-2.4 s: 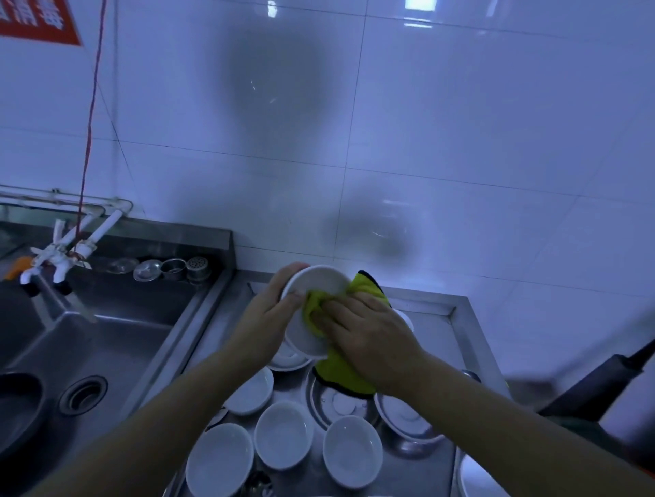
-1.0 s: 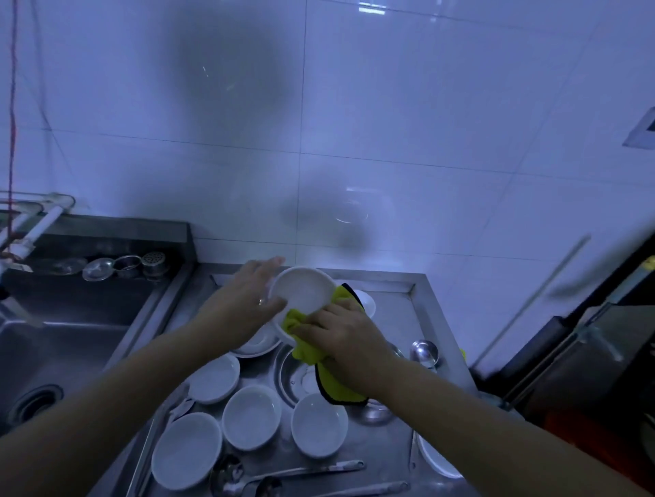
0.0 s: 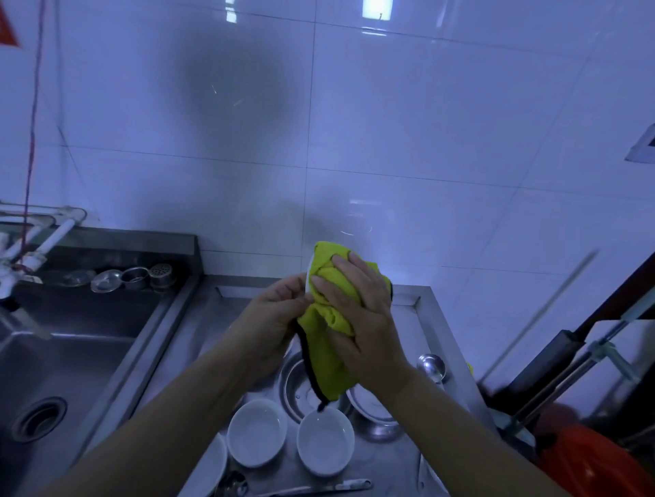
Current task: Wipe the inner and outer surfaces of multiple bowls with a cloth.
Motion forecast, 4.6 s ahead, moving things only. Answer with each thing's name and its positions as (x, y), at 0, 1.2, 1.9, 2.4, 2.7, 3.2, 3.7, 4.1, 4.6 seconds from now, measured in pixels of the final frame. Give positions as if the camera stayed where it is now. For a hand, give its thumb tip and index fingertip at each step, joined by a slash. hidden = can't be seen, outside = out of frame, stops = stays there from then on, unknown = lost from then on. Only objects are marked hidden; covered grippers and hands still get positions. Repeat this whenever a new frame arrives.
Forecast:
yellow-green cloth with black trim: (330, 318) (360, 321) (364, 331) (337, 276) (342, 268) (352, 337) (390, 352) (491, 396) (561, 420)
white ceramic bowl: (315, 285) (318, 279) (320, 278) (309, 271) (315, 269) (328, 279) (345, 315) (442, 352) (458, 432)
left hand: (318, 295)/(335, 283) (289, 281)/(301, 270) (293, 277)/(307, 269) (296, 270)/(307, 264) (299, 273)/(313, 267) (295, 281)/(314, 269) (332, 310)/(350, 303) (431, 354)/(437, 358) (455, 496)/(468, 481)
right hand: (320, 308)/(316, 273) (367, 263)/(352, 241) (355, 271)/(335, 255) (337, 301)/(322, 281) (341, 288)/(324, 265) (378, 292)/(365, 263) (367, 288)/(343, 275) (485, 341)/(465, 325) (558, 377)/(533, 359)

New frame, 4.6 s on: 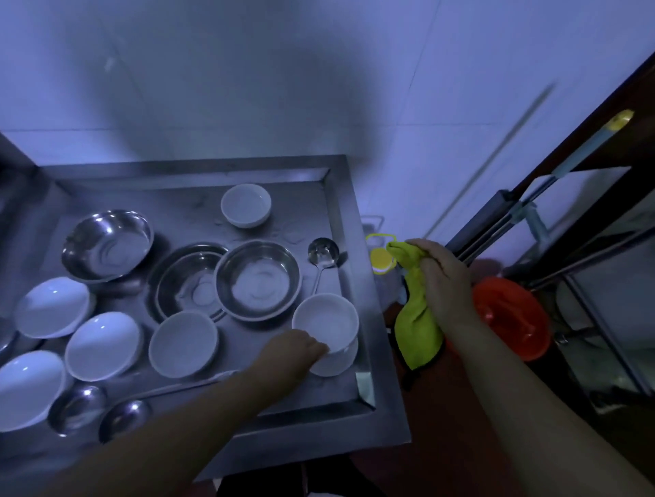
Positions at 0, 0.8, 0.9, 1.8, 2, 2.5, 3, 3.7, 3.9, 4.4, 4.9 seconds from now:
yellow-green cloth with black trim: (416, 313) (377, 265) (364, 253) (312, 248) (262, 259) outside outside outside outside outside outside
white ceramic bowl: (325, 323) (324, 339) stops
white ceramic bowl: (246, 205) (246, 205) (246, 205) (191, 209) (138, 220) outside outside outside outside outside outside
left hand: (299, 388)/(313, 375) (280, 270)/(282, 255) (247, 230)/(241, 214) (179, 224)/(176, 214) (120, 244)/(96, 214) outside outside outside outside outside outside
right hand: (424, 265)/(404, 244) (374, 215)/(355, 201) (360, 205)/(343, 190) (306, 202)/(285, 187) (250, 205)/(223, 189) outside outside outside outside outside outside

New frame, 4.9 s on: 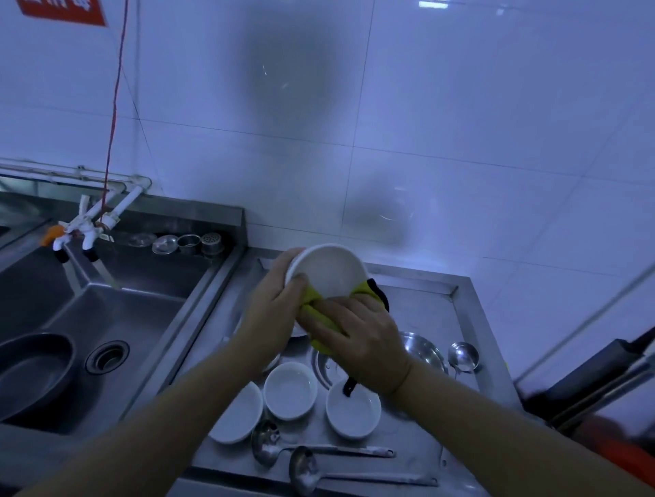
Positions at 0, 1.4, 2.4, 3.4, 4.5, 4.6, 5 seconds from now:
yellow-green cloth with black trim: (325, 318) (354, 285) (330, 308) (375, 309) (377, 302) (365, 315) (375, 306)
white ceramic bowl: (326, 282) (324, 259) (329, 263) (316, 297) (333, 271) (330, 269) (337, 271)
left hand: (302, 278)/(316, 256) (304, 243)/(320, 231) (308, 242)/(323, 226) (300, 302)/(303, 304) (308, 270)/(321, 262) (306, 267)/(320, 259) (314, 267)/(327, 259)
right hand: (311, 317)/(302, 305) (312, 298)/(294, 293) (322, 314)/(319, 280) (356, 288)/(359, 257) (365, 257)/(360, 231) (350, 276)/(344, 250) (362, 258)/(353, 248)

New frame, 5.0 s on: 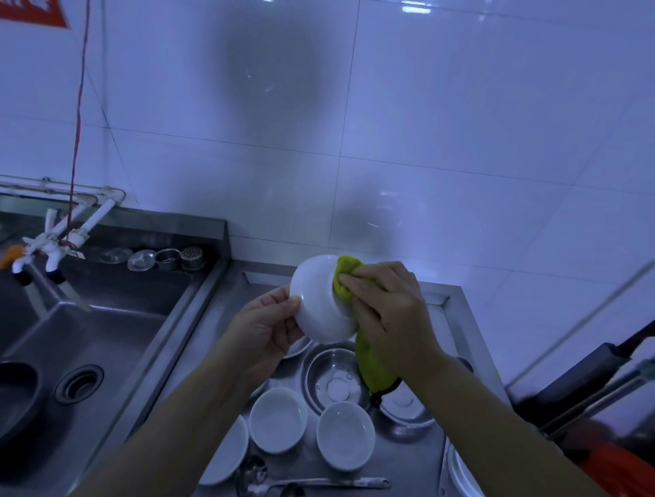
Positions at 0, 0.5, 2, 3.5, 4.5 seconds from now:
yellow-green cloth with black trim: (368, 343) (326, 291) (412, 368) (582, 455) (500, 456)
white ceramic bowl: (325, 299) (313, 281) (358, 336) (498, 466) (498, 466)
left hand: (300, 299)/(314, 289) (311, 280)/(321, 274) (350, 326)/(366, 326) (444, 464)/(436, 435) (353, 456)/(338, 440)
right hand: (353, 289)/(343, 277) (328, 289)/(314, 269) (376, 293)/(353, 287) (561, 389)/(552, 372) (464, 389)/(456, 378)

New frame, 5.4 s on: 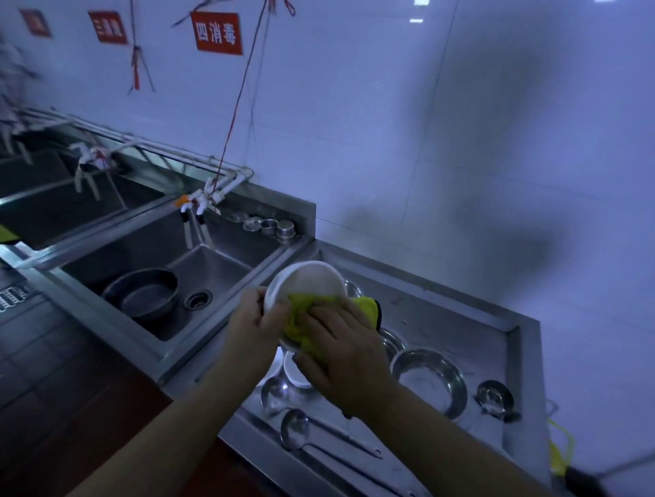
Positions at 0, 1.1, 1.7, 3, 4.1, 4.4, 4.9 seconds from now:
yellow-green cloth with black trim: (322, 318) (293, 309) (282, 300) (275, 316) (424, 350) (432, 354) (407, 302)
white ceramic bowl: (305, 297) (280, 295) (277, 286) (258, 306) (369, 321) (373, 335) (382, 327)
left hand: (287, 295)/(283, 297) (271, 270)/(300, 257) (261, 262)/(288, 251) (224, 293)/(248, 269) (360, 328)/(369, 295) (358, 369)/(359, 362) (383, 317)/(396, 312)
right hand: (298, 344)/(300, 318) (284, 323)/(279, 312) (280, 319)/(267, 307) (256, 337)/(262, 308) (403, 361)/(386, 346) (407, 351)/(401, 310) (398, 322)/(387, 295)

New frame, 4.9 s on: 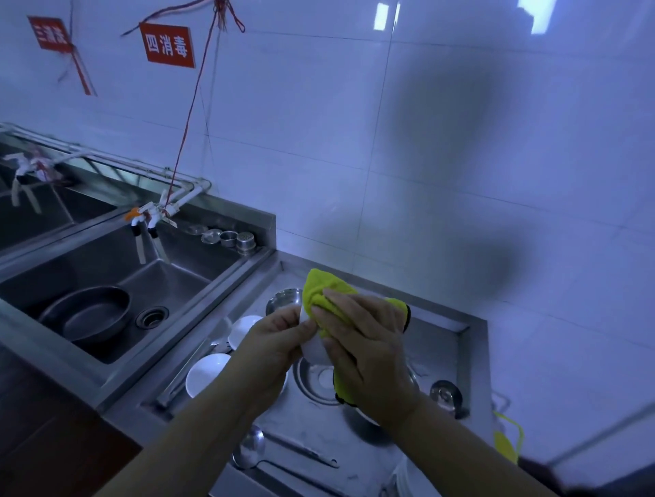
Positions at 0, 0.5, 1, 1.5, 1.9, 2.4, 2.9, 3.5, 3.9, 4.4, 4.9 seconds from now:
yellow-green cloth with black trim: (336, 307) (365, 342) (371, 335) (325, 333) (346, 337) (356, 359) (410, 377) (456, 394) (506, 407) (483, 398) (445, 375)
white ceramic bowl: (317, 333) (323, 293) (315, 290) (302, 275) (311, 285) (336, 297) (359, 338) (403, 336) (403, 354) (390, 385) (388, 386)
left hand: (314, 323)/(329, 318) (299, 299)/(309, 291) (286, 291)/(305, 283) (308, 289)/(318, 283) (288, 286)/(301, 280) (306, 305)/(326, 294) (347, 328)/(360, 325) (387, 338)/(396, 343) (392, 363)/(399, 367) (362, 429)/(372, 420) (375, 388)/(382, 379)
right hand: (327, 327)/(317, 302) (366, 283)/(358, 260) (359, 303)/(345, 292) (320, 272)/(314, 239) (362, 294)/(346, 267) (392, 302)/(377, 278) (381, 290)/(356, 282) (463, 330)/(447, 316) (521, 356)/(506, 343) (493, 355)/(483, 342) (452, 331)/(445, 319)

